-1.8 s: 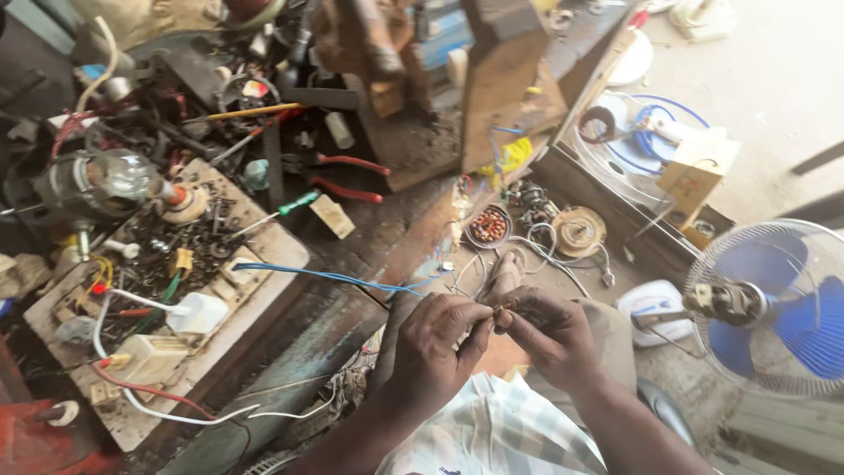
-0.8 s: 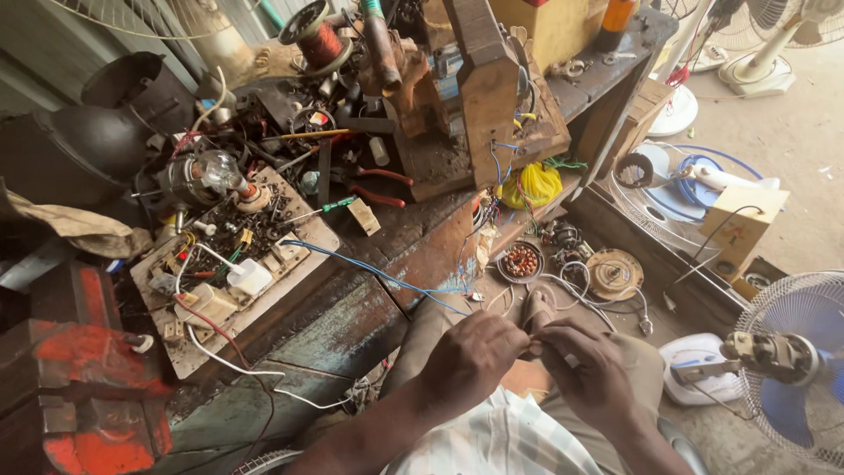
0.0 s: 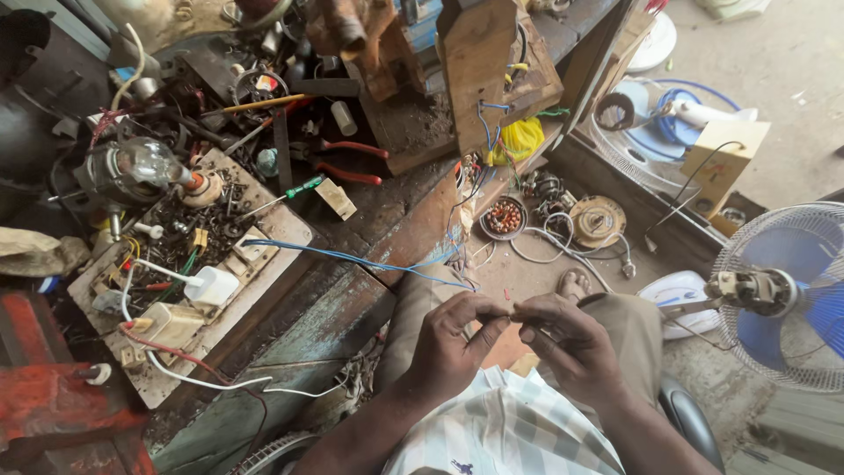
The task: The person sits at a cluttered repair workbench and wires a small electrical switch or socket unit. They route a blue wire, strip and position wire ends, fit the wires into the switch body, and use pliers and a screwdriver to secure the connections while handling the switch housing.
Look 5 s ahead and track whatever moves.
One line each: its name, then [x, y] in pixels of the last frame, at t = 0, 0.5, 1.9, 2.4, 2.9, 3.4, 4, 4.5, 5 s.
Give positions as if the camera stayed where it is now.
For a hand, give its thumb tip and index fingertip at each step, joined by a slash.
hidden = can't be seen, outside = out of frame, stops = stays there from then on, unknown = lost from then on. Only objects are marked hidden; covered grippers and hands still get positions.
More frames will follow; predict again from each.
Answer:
cream electrical switch: [335, 199] [335, 199] [335, 199] [335, 199] [335, 199] [335, 199] [383, 205] [490, 285] [497, 299]
tiny metal screw: [512, 315] [525, 304] [536, 307] hidden hidden hidden hidden hidden hidden
left hand: [502, 323]/[498, 314] [522, 308]/[517, 300] [529, 323]/[519, 316] [466, 292]/[465, 283] [231, 195]/[237, 199] [319, 212]/[292, 189] [384, 240]/[352, 180] [491, 312]/[472, 259] [503, 331]/[484, 267]
right hand: [527, 338]/[522, 314] [532, 314]/[532, 309] [544, 300]/[540, 296] [520, 313]/[519, 314] [528, 308]/[530, 298] [533, 308]/[534, 296] [533, 314]/[532, 302] [506, 336]/[519, 286] [506, 336]/[515, 303]

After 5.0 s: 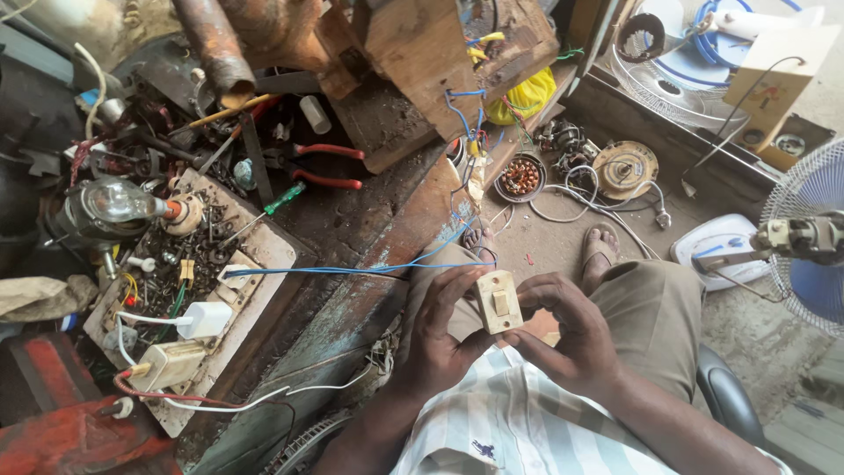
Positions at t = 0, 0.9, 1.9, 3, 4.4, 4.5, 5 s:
cream electrical switch: [498, 302] [506, 286] [510, 297] [506, 305] [498, 286] [490, 278] [454, 236]
left hand: [508, 336]/[481, 271] [477, 295]/[503, 267] [501, 307]/[515, 286] [505, 323]/[510, 282] [518, 303]/[492, 249] [506, 296]/[486, 254] [459, 252]/[460, 217]
right hand: [512, 338]/[520, 303] [512, 312]/[530, 266] [515, 328]/[520, 261] [511, 335]/[516, 275] [518, 313]/[517, 269] [515, 325]/[520, 258] [483, 120]/[499, 110]

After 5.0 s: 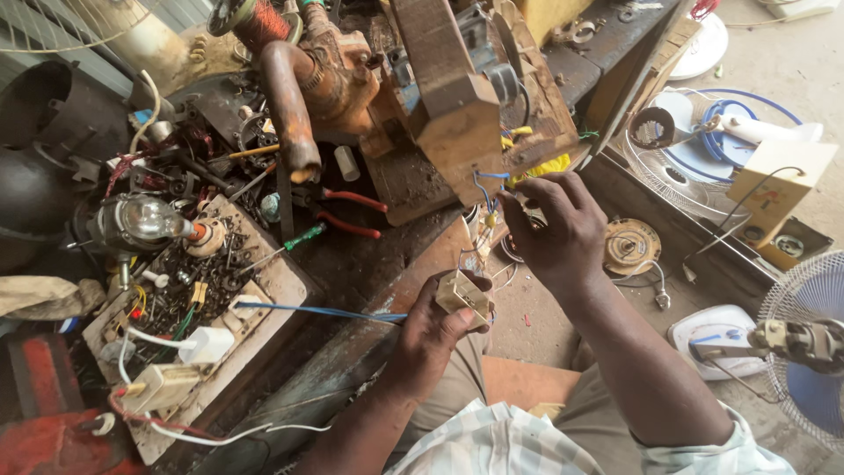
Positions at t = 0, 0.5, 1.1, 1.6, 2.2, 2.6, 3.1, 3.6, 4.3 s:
cream electrical switch: [463, 298] [452, 293] [457, 290] [452, 271] [446, 278] [451, 283] [453, 275] [442, 273] [426, 257]
short blue motor lead wire: [483, 178] [494, 186] [510, 219] [513, 208] [491, 203] [488, 218] [488, 222] [485, 197] [480, 199]
left hand: [465, 314]/[470, 279] [441, 305]/[467, 260] [447, 298]/[471, 260] [451, 290]/[460, 236] [433, 284]/[450, 238] [457, 274]/[467, 258] [473, 266]/[481, 257] [470, 259]/[467, 257] [445, 252]/[451, 240]
right hand: [504, 194]/[520, 188] [512, 196]/[523, 192] [527, 250]/[523, 248] [550, 272]/[568, 212] [524, 220]/[503, 213] [496, 243]/[484, 233] [489, 243]/[483, 229] [489, 252]/[477, 236] [504, 254]/[470, 243]

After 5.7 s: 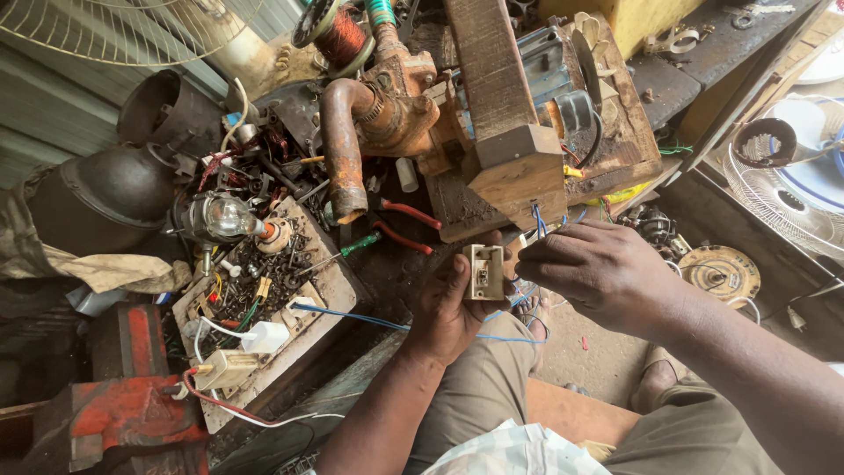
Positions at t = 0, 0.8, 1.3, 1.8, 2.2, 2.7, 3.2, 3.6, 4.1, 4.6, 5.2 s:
cream electrical switch: [484, 272] [489, 265] [471, 273] [488, 267] [506, 271] [504, 269] [474, 259] [462, 277] [465, 273] [470, 273] [474, 280]
short blue motor lead wire: [539, 230] [541, 229] [545, 227] [542, 226] [542, 227] [541, 228] [540, 228] [527, 233] [519, 236] stops
left hand: [457, 260]/[491, 236] [463, 255]/[487, 230] [496, 282]/[450, 231] [459, 251]/[491, 236] [476, 248]/[514, 241] [478, 242]/[516, 241] [474, 270]/[463, 228] [475, 301]/[447, 251] [479, 293]/[455, 254] [489, 294]/[459, 256] [501, 301]/[458, 268]
right hand: [559, 289]/[521, 269] [561, 286]/[523, 269] [568, 285]/[533, 265] [552, 280]/[517, 268] [552, 286]/[525, 267] [549, 294]/[524, 267] [558, 293]/[528, 266] [536, 300]/[507, 265] [516, 282]/[508, 258] [523, 290]/[517, 271] [533, 305]/[516, 276]

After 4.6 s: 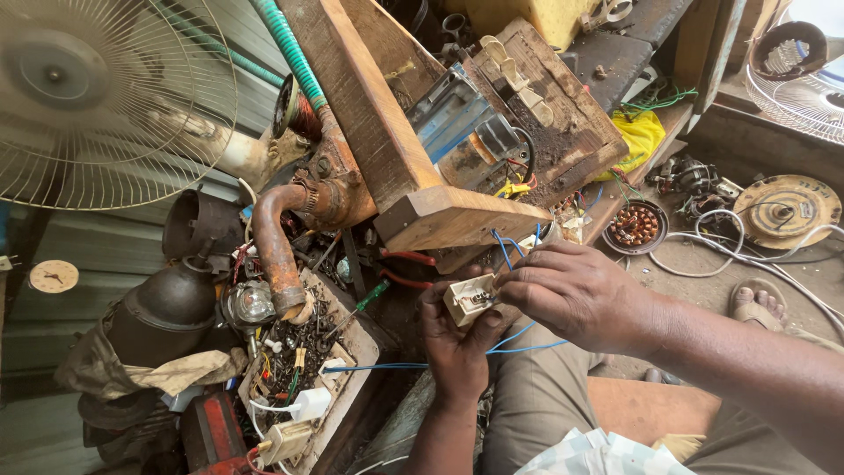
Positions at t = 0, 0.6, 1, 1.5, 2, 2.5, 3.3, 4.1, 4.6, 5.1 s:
cream electrical switch: [472, 300] [480, 304] [484, 308] [491, 315] [474, 316] [476, 302] [519, 266] [509, 306] [502, 333] [494, 338]
short blue motor lead wire: [505, 252] [508, 255] [511, 257] [515, 245] [517, 249] [519, 246] [559, 228] [497, 356] [490, 333] [477, 306]
left hand: [496, 316]/[459, 286] [512, 318]/[461, 297] [517, 321]/[464, 302] [522, 328]/[473, 307] [500, 331]/[455, 306] [498, 315]/[456, 291] [544, 280]/[504, 230] [525, 344]/[495, 285] [522, 348]/[484, 287] [523, 358]/[478, 318]
right hand: [522, 307]/[506, 291] [536, 319]/[508, 295] [543, 314]/[513, 287] [541, 305]/[515, 277] [575, 305]/[557, 265] [723, 349]/[709, 315] [579, 199]/[584, 192] [544, 306]/[549, 249] [545, 372]/[522, 337] [548, 334]/[525, 317]

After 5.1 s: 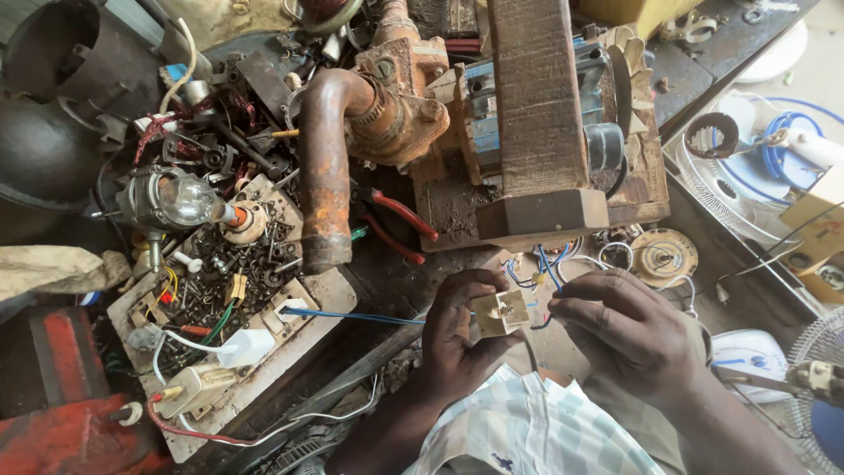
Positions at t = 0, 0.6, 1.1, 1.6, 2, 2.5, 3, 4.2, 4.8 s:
cream electrical switch: [500, 314] [493, 314] [485, 309] [480, 316] [479, 317] [482, 317] [484, 294] [516, 266] [520, 255]
short blue motor lead wire: [555, 281] [544, 271] [545, 274] [542, 277] [543, 279] [539, 277] [535, 275] [554, 252] hidden
left hand: [522, 340]/[492, 290] [518, 339]/[482, 292] [504, 343]/[467, 293] [499, 347]/[460, 299] [501, 349]/[460, 300] [516, 343]/[465, 298] [506, 312]/[461, 264] [542, 286]/[508, 249] [553, 285]/[515, 249]
right hand: [567, 323]/[558, 301] [546, 321]/[547, 299] [537, 329]/[529, 302] [548, 336]/[527, 303] [546, 339]/[527, 300] [551, 334]/[519, 301] [542, 323]/[521, 294] [577, 297]/[543, 267] [526, 321]/[494, 283]

